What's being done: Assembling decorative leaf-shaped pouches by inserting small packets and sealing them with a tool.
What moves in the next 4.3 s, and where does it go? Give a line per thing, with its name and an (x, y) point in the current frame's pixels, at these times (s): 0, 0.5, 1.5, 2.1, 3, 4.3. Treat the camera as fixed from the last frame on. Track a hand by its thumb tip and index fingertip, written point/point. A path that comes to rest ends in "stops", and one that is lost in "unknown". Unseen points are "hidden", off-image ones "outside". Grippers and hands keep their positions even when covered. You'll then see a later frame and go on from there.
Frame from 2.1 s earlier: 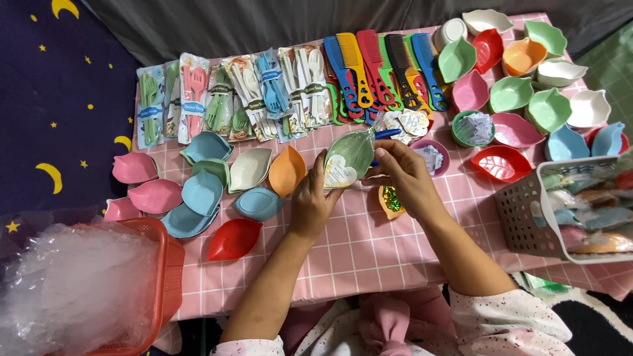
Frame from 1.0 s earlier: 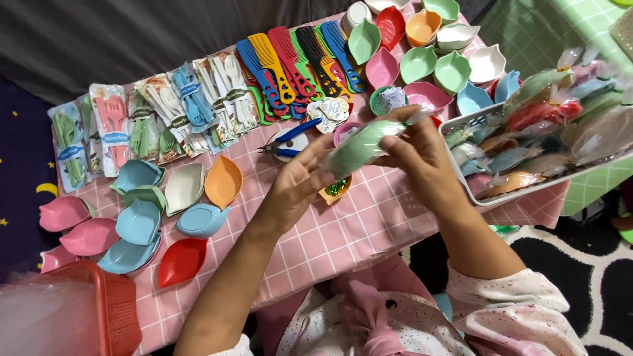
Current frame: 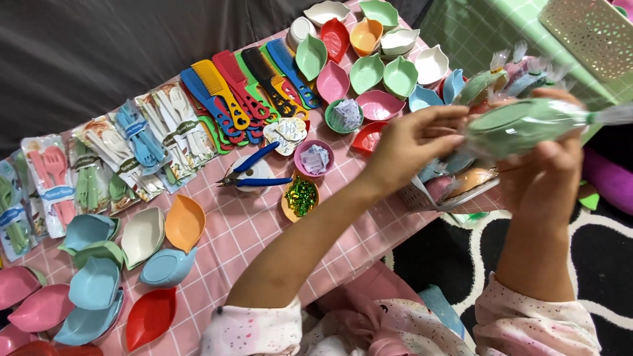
green leaf dish in clear wrapper: (524, 128) (554, 134) (512, 131) (504, 135) hidden hidden
left hand: (458, 142)/(465, 113) (480, 170)/(484, 160) (470, 167)/(482, 152) (330, 194)/(344, 179) outside unknown
right hand: (535, 143)/(540, 95) (543, 149)/(587, 123) (495, 134)/(537, 111) (579, 111)/(592, 106) (316, 163)/(325, 168) (316, 156)/(321, 165)

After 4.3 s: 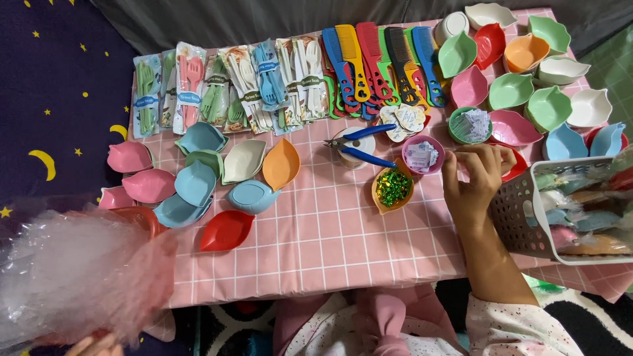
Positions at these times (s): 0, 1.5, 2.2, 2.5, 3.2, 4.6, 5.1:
orange leaf-shaped dish: (281, 164) (284, 167) (358, 147) (347, 172) (346, 173) (336, 173) (337, 175)
clear plastic bag: hidden (339, 267) (334, 226) (335, 211) (342, 186) (335, 181) (336, 182)
right hand: (450, 149)/(450, 160) (296, 180)/(295, 185) (373, 117)/(363, 116) (350, 144)/(350, 140) (356, 147)/(348, 141) (472, 122)/(481, 118) (479, 119)/(478, 119)

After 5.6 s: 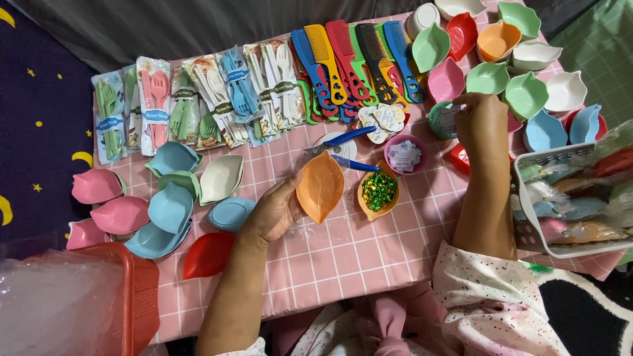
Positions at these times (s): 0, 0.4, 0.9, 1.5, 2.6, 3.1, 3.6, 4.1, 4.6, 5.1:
orange leaf-shaped dish: (320, 186) (322, 187) (334, 197) (337, 199) (336, 203) (323, 197) (329, 201) (320, 211) (320, 226) (317, 218)
clear plastic bag: (319, 194) (321, 194) (330, 204) (333, 205) (332, 202) (323, 190) (327, 192) (320, 197) (319, 214) (316, 207)
small white paper label: hidden hidden (363, 142) (336, 198) (332, 201) (323, 196) (330, 208) (318, 216) (313, 229) (312, 224)
left hand: (297, 174)/(316, 172) (300, 174)/(318, 173) (314, 183)/(327, 179) (322, 184)/(335, 177) (321, 188)/(335, 176) (299, 170)/(320, 159) (299, 169)/(317, 163) (301, 171)/(321, 167) (323, 185)/(333, 203) (319, 182)/(322, 173)
right hand: (462, 115)/(455, 102) (466, 113)/(466, 111) (376, 139)/(370, 129) (346, 166)/(347, 171) (339, 177)/(338, 170) (346, 170)/(340, 140) (339, 160)/(342, 157) (341, 155)/(343, 139) (321, 180)/(310, 183) (317, 166)/(311, 173)

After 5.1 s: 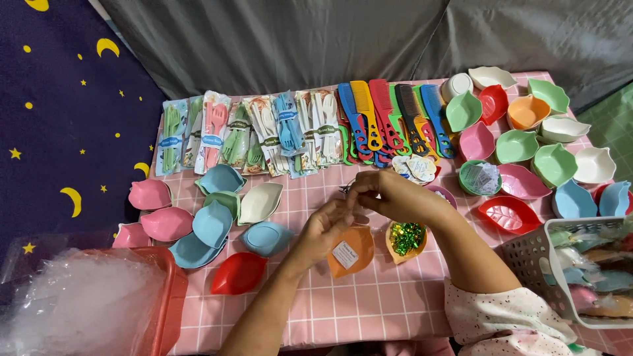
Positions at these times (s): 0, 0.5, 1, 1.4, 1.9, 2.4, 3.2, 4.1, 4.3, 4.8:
orange leaf-shaped dish: (351, 250) (351, 244) (352, 251) (352, 261) (353, 238) (352, 233) (357, 233) (358, 237) stops
clear plastic bag: (351, 239) (350, 234) (351, 240) (350, 250) (350, 229) (347, 223) (351, 224) stops
small white paper label: (345, 255) (346, 248) (348, 252) (348, 264) (350, 241) (348, 236) (353, 237) hidden hidden (353, 242)
left hand: (356, 217)/(360, 209) (347, 212)/(346, 211) (348, 214)/(349, 215) (350, 218)/(353, 222) (354, 217)/(356, 213) (344, 213)/(346, 211) (346, 214)/(344, 213) (350, 223)/(343, 215) (347, 222)/(340, 216) (339, 217)/(338, 216)
right hand: (357, 201)/(350, 207) (355, 209)/(346, 204) (356, 215)/(349, 218) (352, 220)/(344, 218) (352, 209)/(351, 210) (354, 208)/(352, 206) (356, 214)/(345, 201) (352, 217)/(339, 195) (349, 217)/(338, 200) (353, 217)/(351, 215)

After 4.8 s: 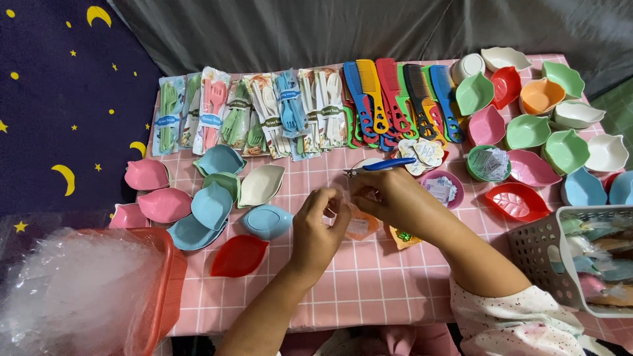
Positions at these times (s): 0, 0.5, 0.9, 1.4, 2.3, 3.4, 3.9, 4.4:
orange leaf-shaped dish: (360, 223) (359, 227) (356, 226) (351, 228) (354, 223) (353, 211) (352, 213) (350, 217)
right hand: (358, 201)/(355, 199) (354, 202)/(350, 198) (354, 200)/(346, 196) (354, 202)/(344, 197) (351, 203)/(352, 198) (350, 198)/(345, 192) (345, 199)/(346, 197) (348, 195)/(340, 191)

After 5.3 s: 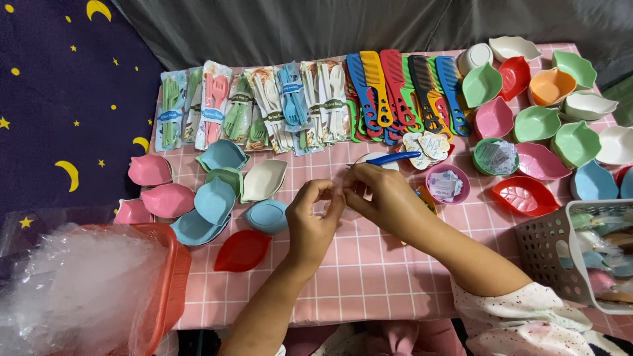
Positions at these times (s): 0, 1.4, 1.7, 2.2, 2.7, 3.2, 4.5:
orange leaf-shaped dish: (352, 208) (354, 222) (354, 229) (347, 223) (335, 206) (346, 210) (328, 186)
clear plastic bag: (348, 203) (353, 214) (354, 220) (347, 213) (335, 204) (345, 208) (335, 185)
small white paper label: hidden (353, 226) (354, 235) (347, 232) (340, 217) (352, 219) (326, 188)
left hand: (336, 190)/(335, 190) (349, 199)/(357, 187) (353, 193)/(364, 199) (341, 188)/(347, 194) (309, 171)/(320, 179) (320, 177)/(327, 181) (296, 162)/(303, 162)
right hand: (345, 195)/(347, 190) (355, 194)/(351, 193) (352, 191)/(349, 192) (354, 179)/(346, 173) (340, 241)/(354, 175) (346, 238)/(362, 190) (432, 176)/(431, 175)

